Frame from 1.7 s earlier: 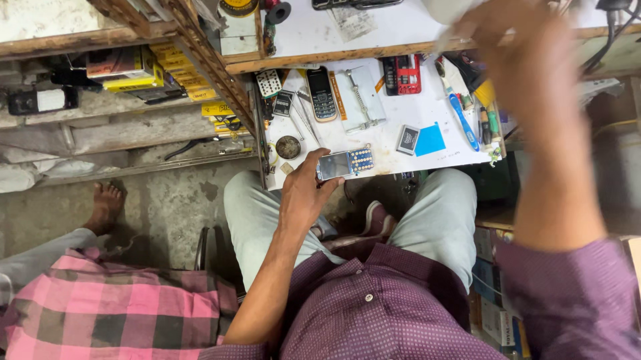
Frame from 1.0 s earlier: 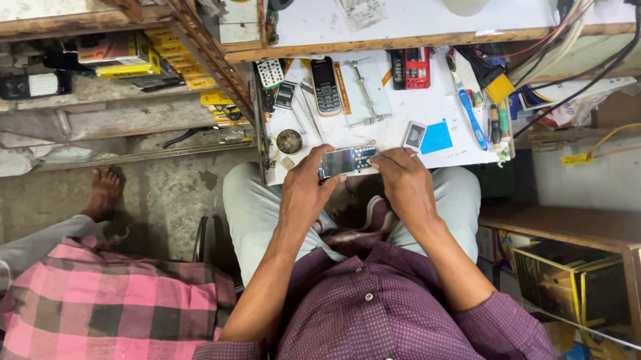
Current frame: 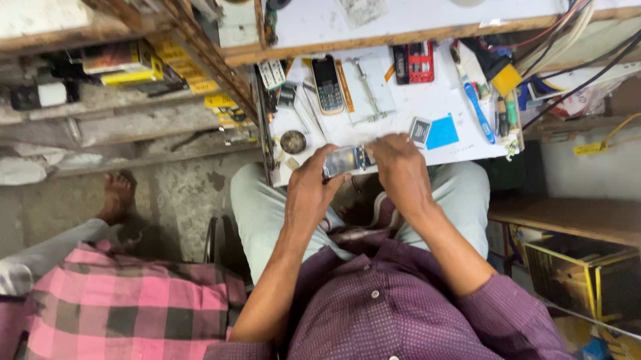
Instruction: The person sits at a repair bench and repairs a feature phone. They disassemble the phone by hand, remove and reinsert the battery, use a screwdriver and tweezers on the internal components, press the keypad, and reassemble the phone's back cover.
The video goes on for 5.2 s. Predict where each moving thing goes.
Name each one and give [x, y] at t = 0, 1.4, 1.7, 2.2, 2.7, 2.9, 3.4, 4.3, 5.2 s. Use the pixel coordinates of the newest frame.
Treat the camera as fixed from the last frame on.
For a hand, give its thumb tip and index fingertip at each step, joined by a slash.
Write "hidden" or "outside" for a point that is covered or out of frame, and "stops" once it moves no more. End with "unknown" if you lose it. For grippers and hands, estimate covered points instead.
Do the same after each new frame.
right hand: [379, 158]/[369, 150] [374, 154]/[367, 145] [376, 155]/[367, 147] [381, 157]/[374, 152] [381, 156]/[374, 150] [380, 158]/[373, 151] [393, 151]/[393, 142] [380, 156]/[368, 148] [384, 159]/[377, 151]

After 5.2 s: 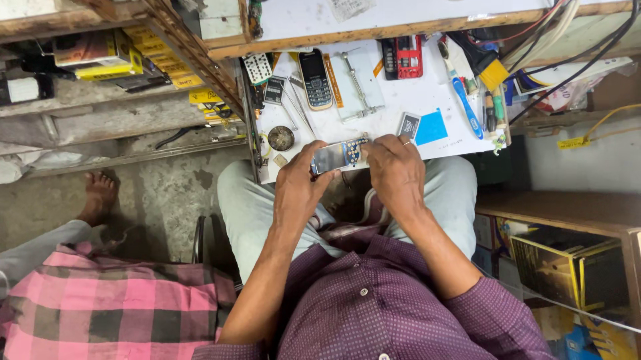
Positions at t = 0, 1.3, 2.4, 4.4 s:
right hand: [368, 157]/[361, 149] [370, 158]/[361, 151] [368, 152]/[361, 147] [489, 50]/[485, 57]

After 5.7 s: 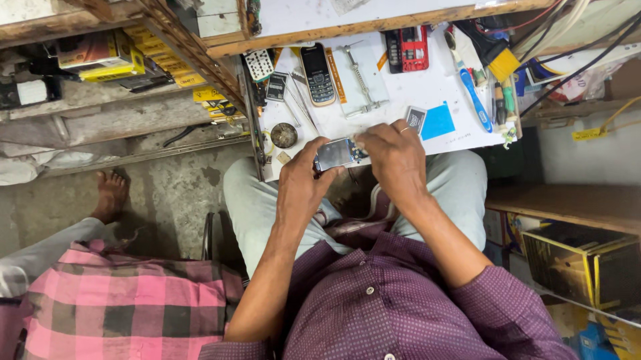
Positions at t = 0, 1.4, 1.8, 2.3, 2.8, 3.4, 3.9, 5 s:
opened feature phone with blue circuit board: [342, 152] [344, 150] [343, 151] [344, 151] [344, 151] [345, 150] [344, 151] [368, 160]
small beige cleaning cloth: [360, 143] [367, 156] [363, 158] [366, 158] [365, 158] [370, 151] hidden [454, 95]
left hand: [341, 168]/[325, 138] [343, 169]/[325, 138] [342, 169]/[326, 138] [342, 168]/[326, 139] [342, 169]/[326, 139] [342, 169]/[325, 139] [343, 168]/[327, 139] [360, 180]/[359, 138]
right hand: [370, 149]/[360, 142] [383, 171]/[365, 156] [381, 174]/[365, 159] [383, 173]/[364, 159] [382, 175]/[364, 159] [384, 166]/[368, 153] [380, 159]/[363, 142] [387, 165]/[381, 151]

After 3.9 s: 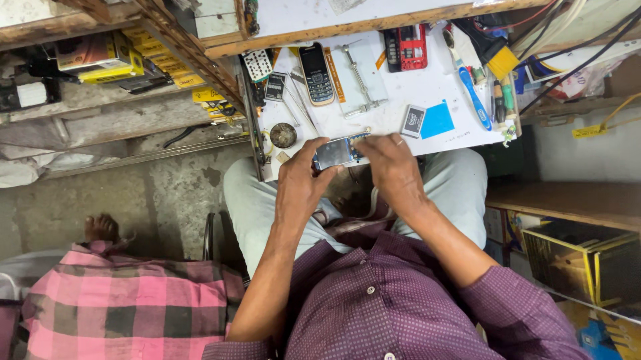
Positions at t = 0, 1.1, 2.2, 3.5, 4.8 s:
opened feature phone with blue circuit board: [343, 151] [367, 160] [345, 144] [357, 153] [367, 162]
gray phone battery with black label: [413, 120] [413, 120] [413, 120] [389, 143] [364, 164]
left hand: [341, 168]/[326, 139] [359, 180]/[357, 138] [347, 153]/[339, 140] [350, 153]/[357, 141] [350, 156]/[364, 145]
right hand: [379, 158]/[362, 142] [385, 164]/[380, 151] [363, 190]/[363, 164] [401, 166]/[402, 141] [379, 188]/[368, 172]

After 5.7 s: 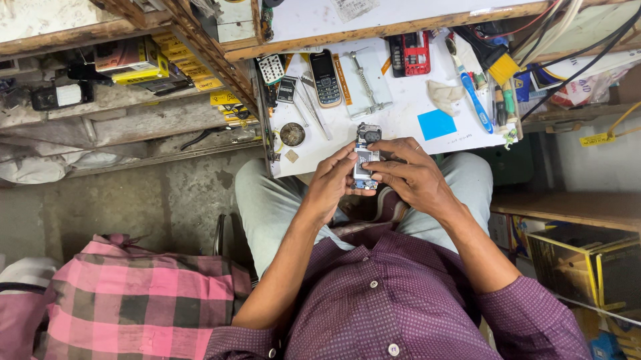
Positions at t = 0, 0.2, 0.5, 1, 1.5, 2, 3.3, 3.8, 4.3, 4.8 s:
opened feature phone with blue circuit board: [368, 157] [368, 157] [368, 157] [368, 160] [371, 156] [373, 149] [366, 150] [342, 168] stops
left hand: [352, 153]/[363, 142] [352, 153]/[362, 142] [352, 153]/[361, 141] [352, 156]/[361, 145] [353, 158]/[367, 140] [371, 161]/[362, 126] [366, 167]/[356, 143] [347, 181]/[342, 162] stops
right hand: [376, 179]/[366, 165] [376, 179]/[366, 166] [376, 179]/[366, 166] [375, 193]/[367, 171] [379, 185]/[376, 162] [387, 175]/[385, 153] [379, 167]/[378, 144] [357, 183]/[355, 159] stops

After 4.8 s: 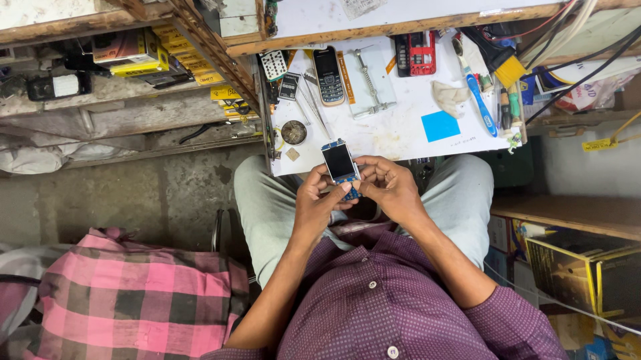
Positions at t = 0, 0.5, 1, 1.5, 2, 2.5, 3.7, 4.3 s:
opened feature phone with blue circuit board: [342, 170] [341, 171] [340, 173] [338, 174] [331, 175] [319, 166] [341, 136] [340, 135]
metal tweezers: [317, 107] [317, 107] [317, 107] [317, 107] [317, 107] [376, 109] [403, 165] [398, 165]
left hand: [347, 184]/[341, 165] [348, 185]/[342, 165] [347, 184]/[341, 169] [344, 185]/[339, 169] [339, 188]/[331, 174] [326, 179]/[319, 165] [350, 146]/[340, 132] [349, 146]/[340, 132]
right hand: [357, 185]/[354, 162] [357, 186]/[353, 162] [356, 188]/[352, 165] [353, 188]/[348, 165] [332, 134]/[336, 121] [395, 116]/[399, 109] [379, 160]/[380, 150] [372, 158]/[372, 149]

